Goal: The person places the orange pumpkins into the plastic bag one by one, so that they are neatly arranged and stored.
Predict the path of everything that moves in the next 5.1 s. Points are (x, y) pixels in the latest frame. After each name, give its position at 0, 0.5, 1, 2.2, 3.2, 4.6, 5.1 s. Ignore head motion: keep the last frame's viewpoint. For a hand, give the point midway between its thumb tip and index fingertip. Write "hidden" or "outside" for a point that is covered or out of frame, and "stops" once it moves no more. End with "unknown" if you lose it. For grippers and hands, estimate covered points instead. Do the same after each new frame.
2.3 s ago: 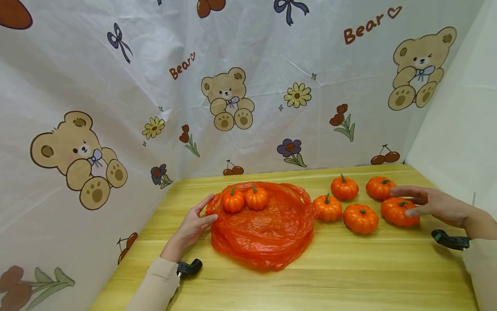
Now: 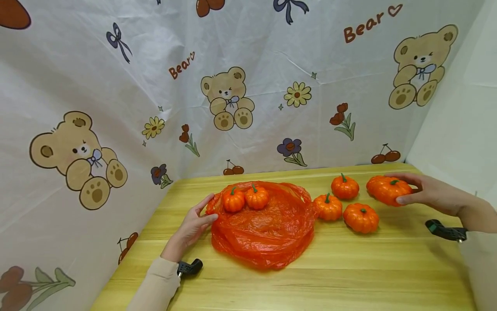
small orange pumpkin: (392, 191) (370, 181) (352, 178) (310, 178) (280, 184) (276, 196) (277, 195)
right hand: (396, 187) (374, 178) (356, 176) (315, 178) (286, 185) (280, 196) (281, 195)

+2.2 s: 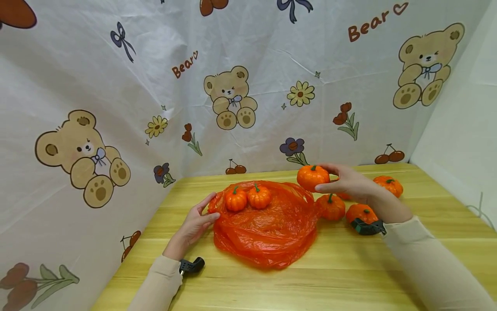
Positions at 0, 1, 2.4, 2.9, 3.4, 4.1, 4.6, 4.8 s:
small orange pumpkin: (313, 178) (282, 184) (278, 196) stops
right hand: (318, 178) (288, 185) (283, 196) (284, 195) (286, 194) stops

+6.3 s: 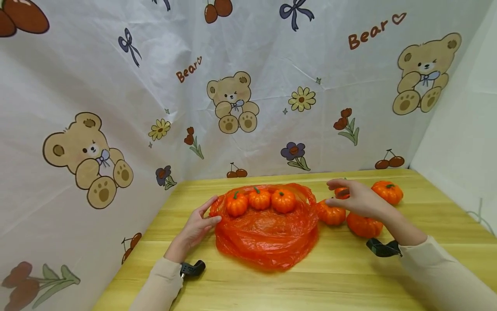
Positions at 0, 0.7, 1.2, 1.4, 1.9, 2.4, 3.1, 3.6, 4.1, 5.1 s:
small orange pumpkin: (364, 225) (364, 225) (364, 225) (364, 221) (365, 222) (365, 222) (368, 213) (364, 204) (356, 194) (321, 183)
right hand: (329, 195) (356, 203) (366, 213) (368, 217) (371, 221) (371, 220) (373, 211) (368, 202) (359, 192) (323, 181)

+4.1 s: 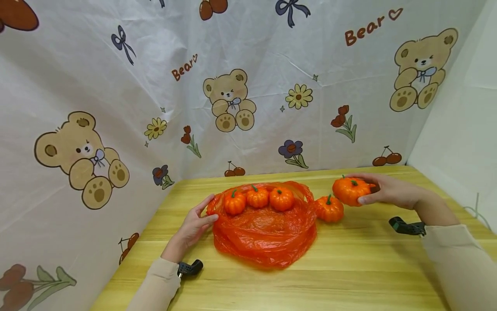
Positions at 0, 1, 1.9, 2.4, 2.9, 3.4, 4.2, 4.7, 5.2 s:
small orange pumpkin: (353, 191) (318, 180) (289, 183) (272, 187) (258, 195) (242, 204) (235, 216) stops
right hand: (356, 189) (321, 179) (294, 184) (277, 188) (263, 194) (249, 204) (241, 217) (243, 221) (251, 212)

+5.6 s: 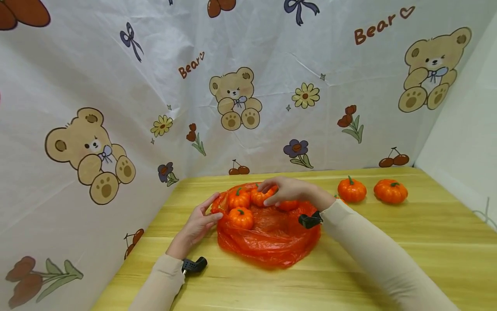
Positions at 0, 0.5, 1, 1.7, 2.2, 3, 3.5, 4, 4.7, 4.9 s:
small orange pumpkin: (334, 209) (334, 209) (334, 209) (334, 209) (334, 209) (335, 210) (336, 211) (343, 203) (328, 186) (321, 183)
right hand: (265, 200) (282, 194) (298, 190) (328, 189) (335, 195) (338, 206) (341, 207) (349, 201) (334, 184) (326, 182)

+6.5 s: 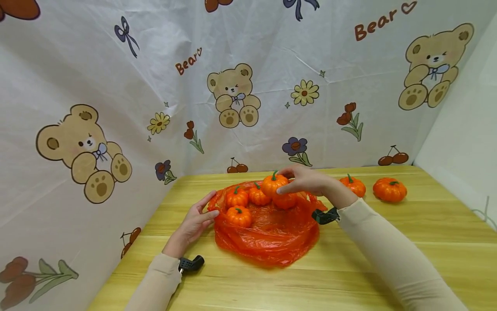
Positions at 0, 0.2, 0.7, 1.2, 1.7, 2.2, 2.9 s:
small orange pumpkin: (275, 186) (269, 191) (263, 201) (262, 207) (262, 211) stops
right hand: (279, 188) (274, 191) (267, 201) (265, 206) (266, 211) (270, 204) (285, 192)

